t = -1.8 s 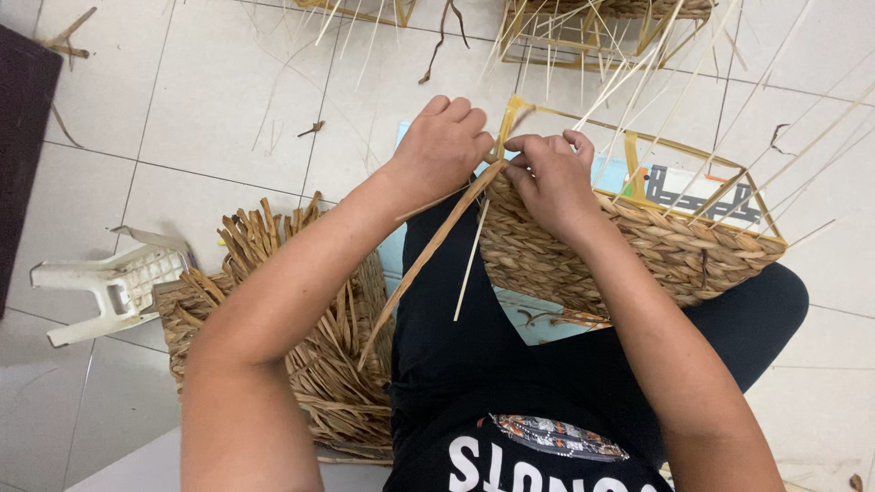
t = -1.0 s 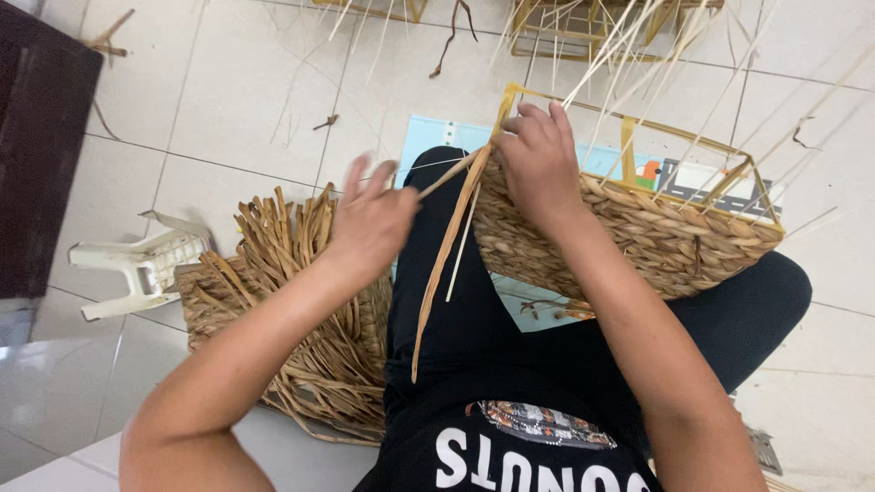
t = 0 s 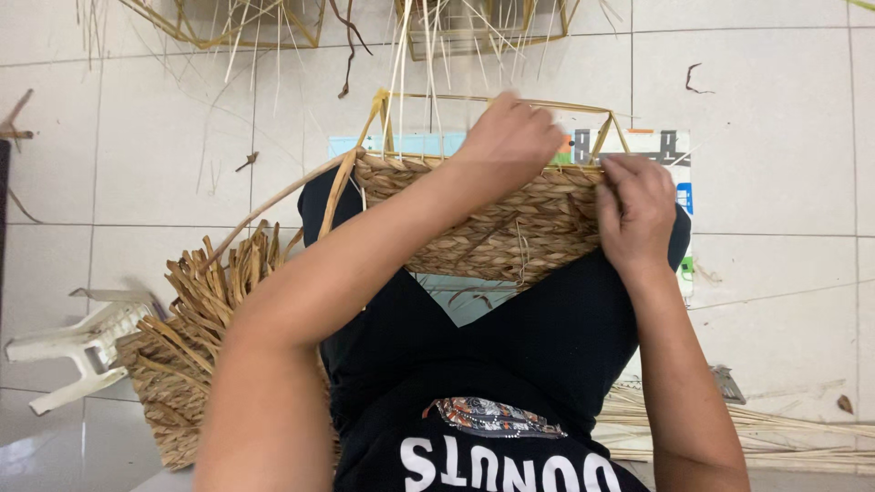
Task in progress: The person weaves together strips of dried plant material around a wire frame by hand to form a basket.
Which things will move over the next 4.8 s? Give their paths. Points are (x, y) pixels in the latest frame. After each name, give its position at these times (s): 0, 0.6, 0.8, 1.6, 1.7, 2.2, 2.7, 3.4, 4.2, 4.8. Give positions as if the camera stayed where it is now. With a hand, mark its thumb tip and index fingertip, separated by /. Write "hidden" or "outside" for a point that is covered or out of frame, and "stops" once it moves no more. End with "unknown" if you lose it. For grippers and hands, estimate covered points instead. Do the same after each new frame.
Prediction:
left hand: (542, 145)/(543, 146) (495, 181)/(507, 161) (500, 187)/(511, 160) (475, 235)/(483, 188) (472, 235)/(483, 188) (485, 235)/(491, 187) (455, 283)/(447, 239) (479, 273)/(474, 249) (521, 190)/(529, 183) (553, 166)/(555, 157)
right hand: (602, 183)/(604, 164) (551, 211)/(541, 187) (550, 216)/(538, 186) (498, 230)/(528, 175) (521, 218)/(526, 186) (533, 153)/(525, 150) (544, 142)/(556, 145) (542, 127)/(543, 119) (557, 183)/(545, 180) (601, 206)/(601, 197)

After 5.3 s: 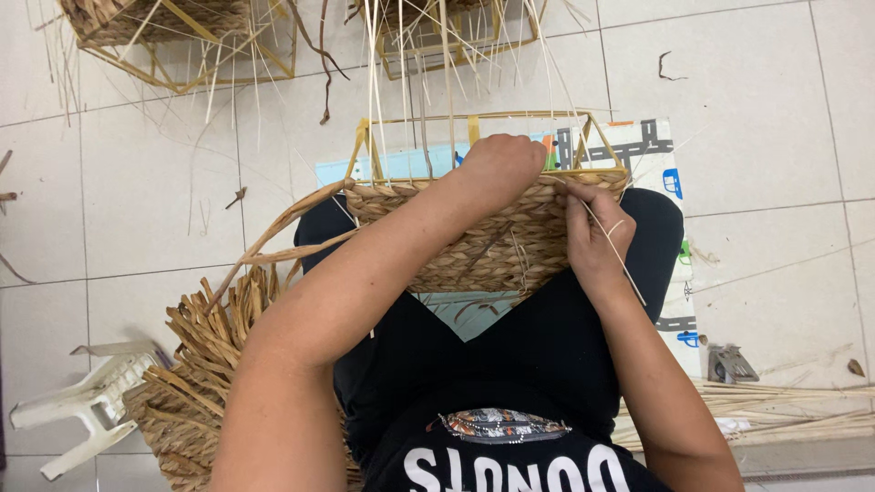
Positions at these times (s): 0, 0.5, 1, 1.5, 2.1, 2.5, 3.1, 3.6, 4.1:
left hand: (518, 173)/(524, 166) (508, 177)/(515, 175) (516, 174)/(526, 161) (501, 147)/(514, 131) (496, 142)/(511, 128) (489, 133)/(494, 128) (538, 105)/(522, 55) (387, 180)/(392, 172) (371, 206)/(378, 191)
right hand: (573, 193)/(568, 186) (581, 202)/(575, 197) (566, 197)/(564, 189) (581, 199)/(594, 171) (617, 188)/(620, 179) (604, 181)/(607, 173) (593, 189)/(604, 174) (451, 244)/(445, 213) (438, 253)/(421, 219)

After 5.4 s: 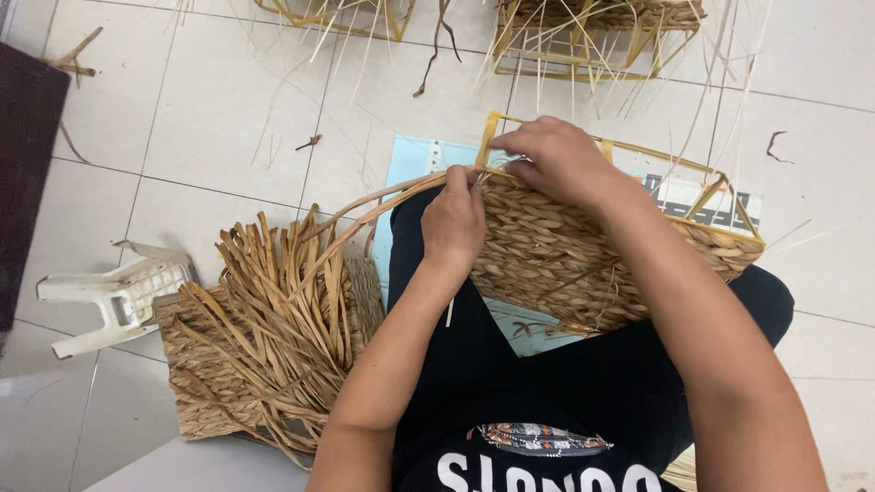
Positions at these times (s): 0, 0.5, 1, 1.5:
left hand: (476, 186)/(467, 180) (478, 194)/(469, 196) (477, 194)/(469, 199) (483, 211)/(471, 208)
right hand: (515, 163)/(500, 137) (507, 162)/(494, 149) (502, 164)/(501, 162) (514, 155)/(515, 153)

